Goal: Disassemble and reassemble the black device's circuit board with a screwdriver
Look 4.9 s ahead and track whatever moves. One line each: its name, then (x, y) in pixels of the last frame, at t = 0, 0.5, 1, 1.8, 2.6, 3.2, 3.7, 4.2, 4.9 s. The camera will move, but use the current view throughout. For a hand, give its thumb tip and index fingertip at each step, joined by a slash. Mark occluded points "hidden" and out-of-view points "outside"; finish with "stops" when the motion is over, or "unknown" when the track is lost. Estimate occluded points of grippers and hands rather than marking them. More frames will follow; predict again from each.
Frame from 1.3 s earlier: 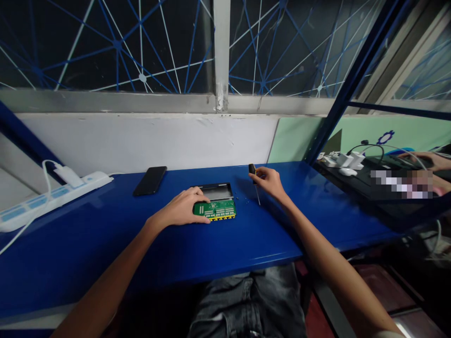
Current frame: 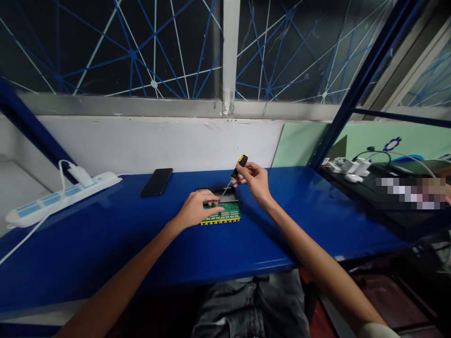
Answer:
black and yellow screwdriver: (235, 175) (236, 178) (236, 177) (227, 183) (223, 188) stops
right hand: (238, 166)/(239, 170) (239, 170)/(240, 172) (239, 171)/(239, 172) (225, 187)/(225, 183) (219, 196)/(221, 182) (221, 198)/(219, 178) (217, 199)/(218, 182) stops

